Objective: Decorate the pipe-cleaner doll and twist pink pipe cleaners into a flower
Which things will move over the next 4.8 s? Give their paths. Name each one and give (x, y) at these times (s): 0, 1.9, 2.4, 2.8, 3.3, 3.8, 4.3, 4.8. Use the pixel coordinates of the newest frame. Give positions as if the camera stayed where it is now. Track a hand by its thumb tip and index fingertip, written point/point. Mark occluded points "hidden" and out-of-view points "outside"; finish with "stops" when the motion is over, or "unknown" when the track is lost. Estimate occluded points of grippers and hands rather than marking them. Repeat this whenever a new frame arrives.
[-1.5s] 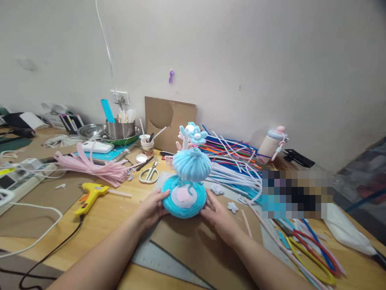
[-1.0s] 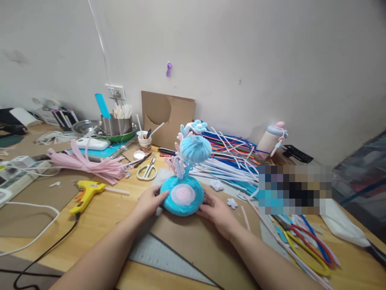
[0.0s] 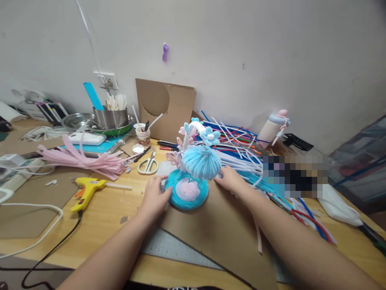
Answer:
cupped white pipe-cleaner flower: (220, 174) (171, 184) (173, 185) (173, 185) (176, 185) (177, 186) (176, 187) (171, 186)
right hand: (215, 178)/(214, 172) (178, 190)/(180, 179) (200, 192)/(198, 183) unknown

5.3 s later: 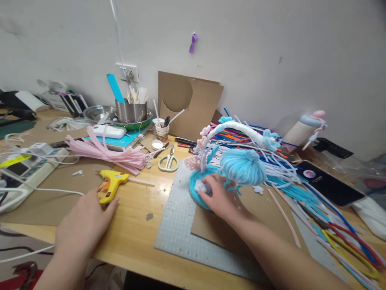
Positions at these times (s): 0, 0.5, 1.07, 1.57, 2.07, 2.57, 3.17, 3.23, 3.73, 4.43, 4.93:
yellow hot glue gun: (113, 182) (112, 182) (111, 180) (150, 200) (144, 202) (147, 204) (150, 222) (151, 222) (153, 222) (153, 226) (152, 230)
cupped white pipe-cleaner flower: (201, 187) (201, 184) (201, 184) (200, 185) (199, 184) (199, 185) (197, 211) (198, 211) (200, 210) (203, 207) (205, 201)
right hand: (202, 191)/(203, 184) (199, 186)/(204, 179) (199, 186)/(203, 181) (200, 189)/(202, 181) (198, 188)/(202, 186) (197, 190)/(197, 182) (208, 205)/(195, 203) (208, 205)/(196, 203) (209, 207)/(197, 204) (213, 205)/(201, 198) (216, 200)/(206, 195)

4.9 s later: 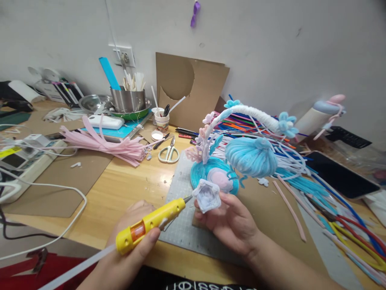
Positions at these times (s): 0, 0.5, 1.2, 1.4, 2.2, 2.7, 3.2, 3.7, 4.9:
yellow hot glue gun: (150, 224) (157, 225) (161, 233) (159, 232) (156, 224) (157, 229) (160, 231) (162, 231) (164, 234)
cupped white pipe-cleaner flower: (207, 196) (206, 198) (206, 196) (203, 199) (201, 205) (201, 206) (200, 203) (201, 202) (203, 199)
left hand: (160, 226)/(158, 239) (166, 227)/(157, 241) (172, 238)/(164, 249) (170, 239)/(165, 245) (166, 225)/(162, 239) (168, 232)/(161, 246) (170, 234)/(164, 246) (171, 233)/(161, 247) (174, 239)/(162, 250)
right hand: (219, 194)/(208, 187) (216, 197)/(205, 187) (215, 195)/(207, 186) (212, 198)/(204, 188) (210, 205)/(201, 193) (209, 206)/(201, 193) (209, 203)/(201, 191) (210, 203)/(201, 191) (213, 200)/(204, 188)

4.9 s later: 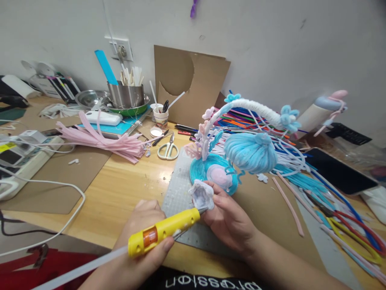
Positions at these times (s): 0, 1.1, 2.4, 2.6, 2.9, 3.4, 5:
yellow hot glue gun: (163, 230) (158, 230) (160, 227) (155, 229) (158, 225) (163, 229) (98, 175)
left hand: (173, 236)/(161, 246) (169, 232)/(156, 245) (172, 228)/(161, 240) (168, 229)/(159, 239) (170, 226)/(164, 235) (173, 232)/(167, 235) (107, 179)/(96, 180)
right hand: (212, 196)/(203, 185) (215, 194)/(207, 183) (211, 199)/(204, 186) (211, 199)/(204, 186) (208, 200)/(201, 188) (207, 201)/(199, 189) (212, 192)/(200, 193)

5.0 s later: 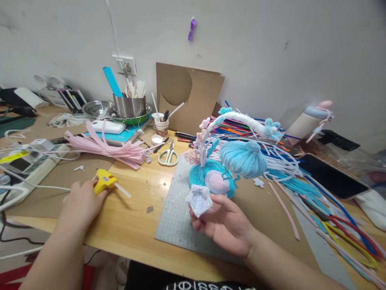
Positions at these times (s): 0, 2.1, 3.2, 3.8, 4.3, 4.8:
cupped white pipe-cleaner flower: (199, 201) (257, 198) (208, 200) (204, 194) stops
left hand: (112, 184)/(101, 186) (193, 198)/(193, 192) (164, 177)/(165, 191) (164, 167)/(162, 175) (146, 163)/(146, 171) (153, 167)/(152, 171)
right hand: (209, 196)/(199, 197) (266, 199)/(250, 193) (209, 209)/(211, 199) (202, 198)/(204, 191) (203, 198)/(205, 190) (199, 195)/(203, 190)

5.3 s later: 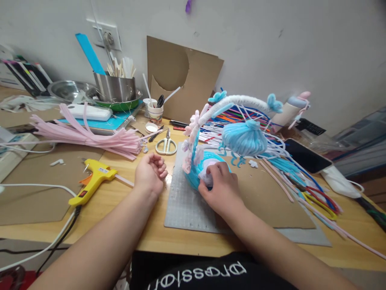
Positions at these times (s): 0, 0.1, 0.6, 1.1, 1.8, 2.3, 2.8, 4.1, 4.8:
blue pipe-cleaner doll ornament with arch: (210, 155) (210, 155) (210, 155) (210, 155) (210, 155) (208, 155) (206, 159) stops
left hand: (156, 154)/(157, 159) (157, 155)/(157, 159) (158, 155)/(158, 159) (160, 156)/(161, 159) (160, 155)/(161, 158) (202, 196)/(214, 184) (213, 182)/(214, 172) (209, 190)/(218, 175) (209, 190)/(217, 176)
right hand: (204, 180)/(207, 175) (204, 180)/(207, 175) (218, 176)/(212, 173) (211, 181)/(206, 174) (211, 181)/(205, 174) (233, 186)/(228, 166) (226, 189)/(223, 164) stops

